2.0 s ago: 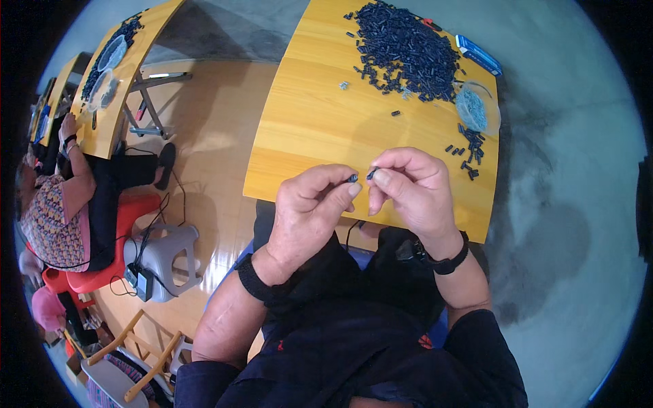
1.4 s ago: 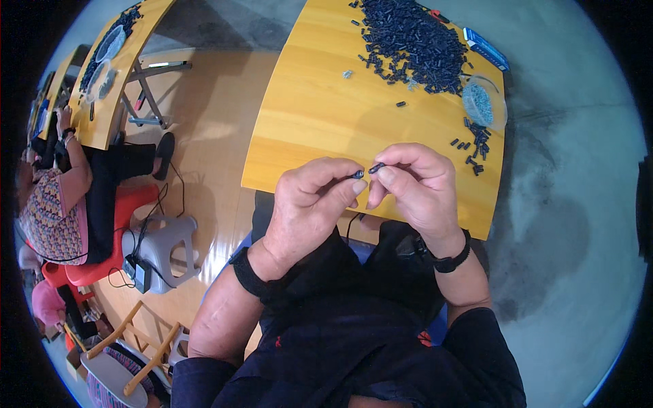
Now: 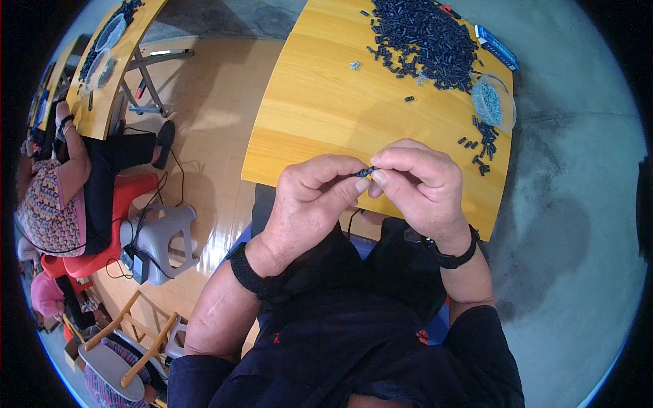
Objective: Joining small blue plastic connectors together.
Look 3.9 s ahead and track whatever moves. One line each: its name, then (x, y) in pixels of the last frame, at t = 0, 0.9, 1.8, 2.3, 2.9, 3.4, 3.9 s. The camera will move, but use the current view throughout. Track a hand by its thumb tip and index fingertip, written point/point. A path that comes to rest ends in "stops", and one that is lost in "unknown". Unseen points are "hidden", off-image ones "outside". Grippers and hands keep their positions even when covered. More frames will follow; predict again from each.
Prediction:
small dark blue plastic connector: (362, 173) (361, 178) (369, 183) (371, 185) (369, 186) (371, 196) (368, 196)
small dark blue plastic connector: (372, 169) (370, 176) (379, 181) (384, 182) (379, 185) (380, 195) (377, 194)
left hand: (363, 182)/(373, 175) (362, 189)/(364, 179) (373, 195)/(373, 185) (369, 194)/(380, 186) (368, 197)/(369, 186) (373, 207)/(373, 196) (369, 210)/(371, 197)
right hand: (381, 174)/(374, 165) (377, 175)/(370, 175) (388, 178)/(380, 180) (394, 177)/(385, 180) (387, 181)/(379, 180) (392, 188)/(380, 186) (389, 188)/(379, 185)

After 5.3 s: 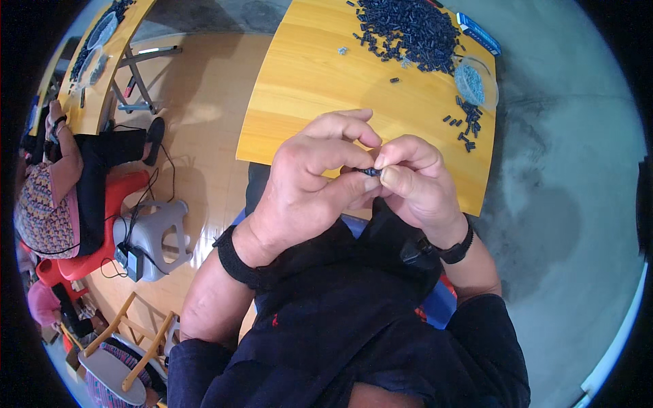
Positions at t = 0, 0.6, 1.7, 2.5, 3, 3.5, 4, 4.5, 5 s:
small dark blue plastic connector: (367, 171) (368, 175) (363, 163) (365, 164) (371, 170) (373, 178) (372, 174) (362, 185) (367, 181)
small dark blue plastic connector: (377, 172) (378, 176) (373, 163) (373, 162) (379, 170) (380, 178) (379, 174) (368, 186) (373, 181)
left hand: (366, 180)/(371, 168) (368, 189)/(372, 179) (367, 177)/(367, 165) (368, 176)/(372, 161) (373, 182)/(378, 167) (381, 191)/(382, 179) (378, 189)/(383, 174) (365, 193)/(378, 178) (366, 193)/(376, 173)
right hand: (393, 168)/(382, 161) (388, 176)/(378, 161) (379, 160)/(374, 159) (382, 155)/(373, 153) (384, 160)/(363, 178) (379, 174)/(366, 198) (379, 168)/(356, 194) (368, 177)/(348, 203) (371, 173)/(350, 198)

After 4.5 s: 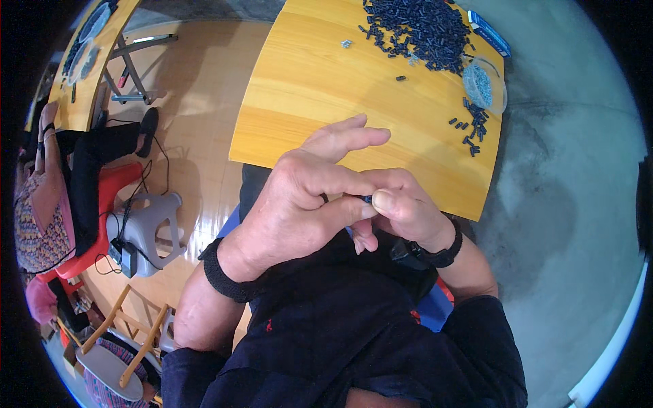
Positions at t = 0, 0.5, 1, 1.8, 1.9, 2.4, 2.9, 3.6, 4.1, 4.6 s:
small dark blue plastic connector: (365, 199) (370, 193) (367, 193) (366, 182) (367, 183) (366, 186) (363, 187) (364, 189) stops
small dark blue plastic connector: (371, 199) (376, 194) (370, 187) (375, 178) (376, 179) (375, 185) (375, 186) stops
left hand: (367, 208)/(383, 193) (368, 206)/(380, 185) (373, 208)/(379, 180) (368, 196)/(371, 172) (368, 198)/(373, 175) (370, 200)/(370, 176) (367, 202)/(369, 177) (363, 200)/(366, 183) (371, 205)/(372, 193) (369, 200)/(372, 189)
right hand: (372, 192)/(349, 215) (375, 184)/(351, 210) (382, 179)/(355, 206) (397, 168)/(350, 194) (397, 162)/(352, 192) (391, 164)/(350, 193) (394, 168)/(346, 190) (387, 176)/(340, 185) (392, 178)/(348, 201) (395, 179)/(349, 206)

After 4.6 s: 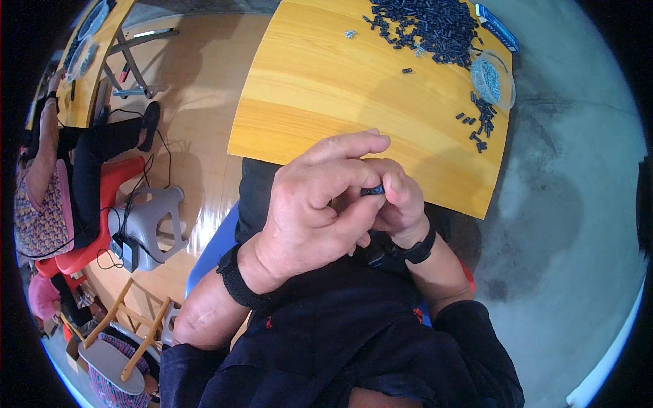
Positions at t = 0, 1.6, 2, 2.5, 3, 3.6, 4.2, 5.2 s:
small dark blue plastic connector: (366, 192) (352, 173) (350, 169) (360, 171) stops
small dark blue plastic connector: (377, 190) (362, 174) (362, 169) (370, 172) (369, 175) (369, 173) (369, 170) (372, 175)
left hand: (370, 200)/(374, 187) (357, 185)/(364, 172) (359, 180)/(365, 163) (360, 185)/(361, 169) (358, 188)/(360, 173) (362, 188)/(359, 171) (362, 186)/(361, 171) (360, 181)/(363, 177)
right hand: (399, 178)/(350, 205) (377, 162)/(345, 177) (369, 164)/(366, 169) (377, 171)/(377, 173) (368, 179)/(373, 171) (375, 172)/(373, 174) (378, 164)/(370, 173) (384, 175)/(373, 175)

